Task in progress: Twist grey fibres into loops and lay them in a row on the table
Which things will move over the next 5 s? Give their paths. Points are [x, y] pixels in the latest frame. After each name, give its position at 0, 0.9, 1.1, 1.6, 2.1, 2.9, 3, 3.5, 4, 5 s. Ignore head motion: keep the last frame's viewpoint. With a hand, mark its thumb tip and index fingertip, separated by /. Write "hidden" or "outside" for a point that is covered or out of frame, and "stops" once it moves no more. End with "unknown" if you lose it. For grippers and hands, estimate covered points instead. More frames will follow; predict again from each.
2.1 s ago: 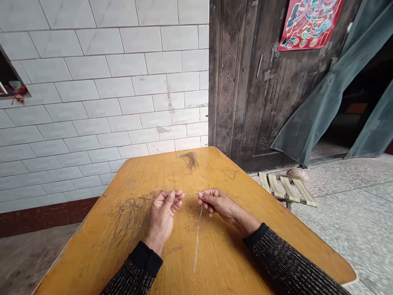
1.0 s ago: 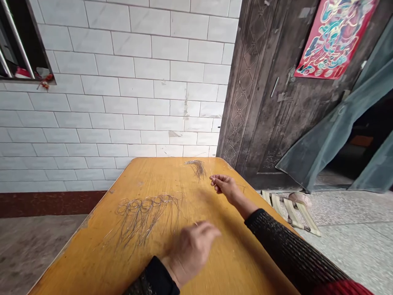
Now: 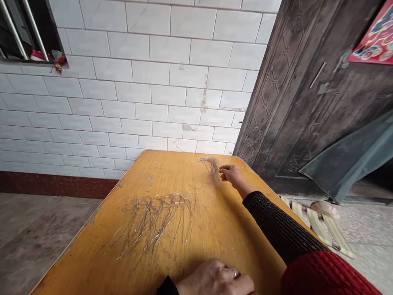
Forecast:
thin grey wire strand: [195, 206] [210, 215] [232, 235] [245, 257] [255, 257] [259, 260] [265, 265] [270, 266] [266, 263] [255, 263]
left hand: outside [237, 269]/[253, 275] [212, 225]/[216, 219] [232, 237]/[228, 235] [225, 231]/[223, 230] [216, 229]/[220, 221] [214, 226]/[220, 222] [212, 224]/[216, 225] [209, 220]/[211, 222] [219, 231]/[222, 225]
right hand: [218, 171]/[217, 171] [214, 206]/[210, 207] [223, 210]/[221, 213] [231, 222]/[232, 227] [232, 221]/[232, 227] [239, 221]/[232, 220] [239, 223]/[231, 222] [240, 223]/[234, 225] [239, 220]/[235, 224] [230, 226]/[230, 232]

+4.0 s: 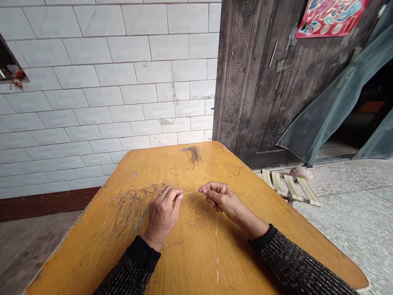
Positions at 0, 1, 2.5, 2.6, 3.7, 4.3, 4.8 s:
thin grey wire strand: [217, 215] [211, 217] [206, 224] [206, 224] [193, 227] [199, 224] [204, 207]
left hand: [179, 195]/[182, 198] [189, 203]/[192, 198] [181, 202]/[187, 205] [180, 202]/[185, 206] [177, 197]/[186, 197] [189, 201]/[195, 196] [204, 212]/[208, 219]
right hand: [201, 190]/[202, 194] [196, 196]/[198, 202] [191, 210]/[196, 216] [191, 210]/[195, 215] [181, 219]/[191, 232] [192, 201]/[198, 208] [201, 187]/[204, 195]

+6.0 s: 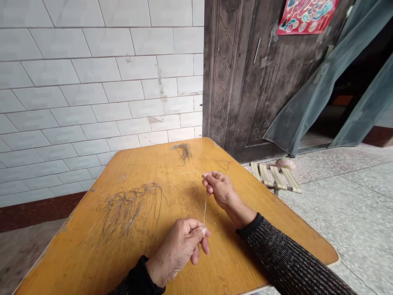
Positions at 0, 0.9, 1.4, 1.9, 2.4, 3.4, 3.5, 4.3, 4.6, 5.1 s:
thin grey wire strand: [206, 195] [206, 207] [205, 214] [203, 213] [205, 206] [206, 174] stops
thin grey wire strand: [163, 193] [163, 193] [163, 193] [163, 193] [163, 193] [163, 193] [163, 193] [166, 193] [167, 194] [171, 196]
left hand: [208, 226]/[209, 240] [179, 197]/[180, 193] [176, 194]/[179, 191] [169, 189]/[174, 190] [163, 189]/[165, 188] [198, 226]/[205, 225] [198, 230]/[208, 228] stops
right hand: [202, 174]/[206, 180] [196, 181]/[201, 188] [189, 189]/[195, 194] [188, 190]/[193, 196] [194, 183]/[200, 190] [199, 168]/[200, 170] [185, 181]/[185, 184] [173, 194]/[172, 196] [168, 188]/[168, 190] [169, 188]/[169, 192]

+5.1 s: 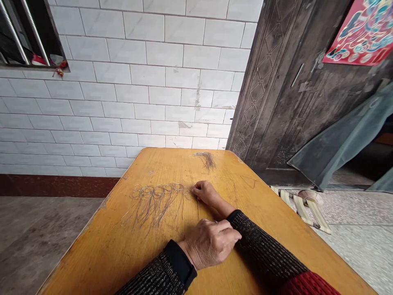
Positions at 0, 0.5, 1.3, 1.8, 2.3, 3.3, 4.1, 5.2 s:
thin grey wire strand: [195, 199] [192, 200] [187, 197] [187, 197] [201, 193] [224, 188] [222, 213] [246, 218]
left hand: [235, 240]/[239, 240] [234, 239]/[239, 239] [234, 240]/[239, 240] [233, 239]/[239, 240] [197, 192]/[200, 185] [193, 192]/[192, 189] [216, 202]/[214, 205] [209, 205]/[215, 207]
right hand: [195, 191]/[193, 194] [192, 192]/[191, 195] [193, 185]/[191, 187] [187, 190]/[187, 192] [200, 180]/[203, 186] [224, 177]/[229, 184] [221, 190]/[223, 200] [227, 200]/[222, 203]

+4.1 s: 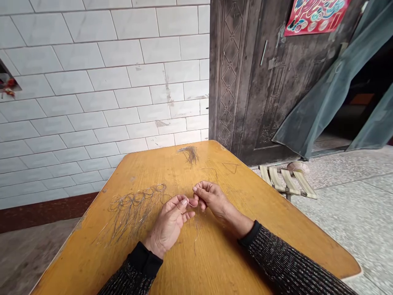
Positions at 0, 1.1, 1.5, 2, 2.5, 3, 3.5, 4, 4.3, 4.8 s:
thin grey wire strand: [196, 210] [221, 209] [221, 207] [215, 207] [211, 218] [216, 219] [210, 213] [207, 223] [213, 218] [210, 217]
left hand: [187, 200]/[188, 203] [184, 204]/[191, 204] [182, 201]/[186, 205] [166, 191]/[166, 201] [183, 208]/[188, 210] [179, 206]/[181, 210] [173, 200]/[175, 202] [183, 205]/[182, 209] [172, 199]/[174, 203] [175, 198]/[177, 195]
right hand: [192, 186]/[197, 195] [201, 194]/[197, 198] [202, 191]/[199, 195] [200, 192]/[198, 197] [193, 204]/[190, 209] [194, 207]/[193, 210] [196, 198]/[197, 202] [190, 208]/[191, 210] [194, 203]/[196, 205] [194, 202]/[196, 204]

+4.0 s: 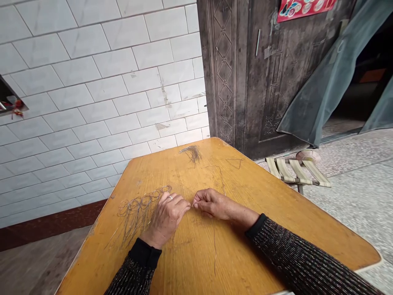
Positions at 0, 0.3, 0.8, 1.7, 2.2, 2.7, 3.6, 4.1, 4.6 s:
thin grey wire strand: [214, 221] [220, 215] [216, 215] [201, 224] [197, 232] [201, 226] [203, 205] [204, 206] [211, 203]
left hand: [188, 205]/[188, 209] [177, 200]/[180, 203] [180, 199]/[182, 195] [182, 201]/[185, 202] [185, 202]/[190, 205] [186, 203]/[190, 206] [208, 212]/[204, 207] [208, 213]/[209, 216] [213, 217]/[215, 220]
right hand: [195, 207]/[197, 209] [199, 202]/[201, 204] [199, 201]/[201, 203] [193, 210]/[195, 216] [192, 221]/[194, 222] [196, 212]/[196, 219] [197, 193]/[201, 196] [197, 190]/[201, 196] [204, 182]/[208, 187]

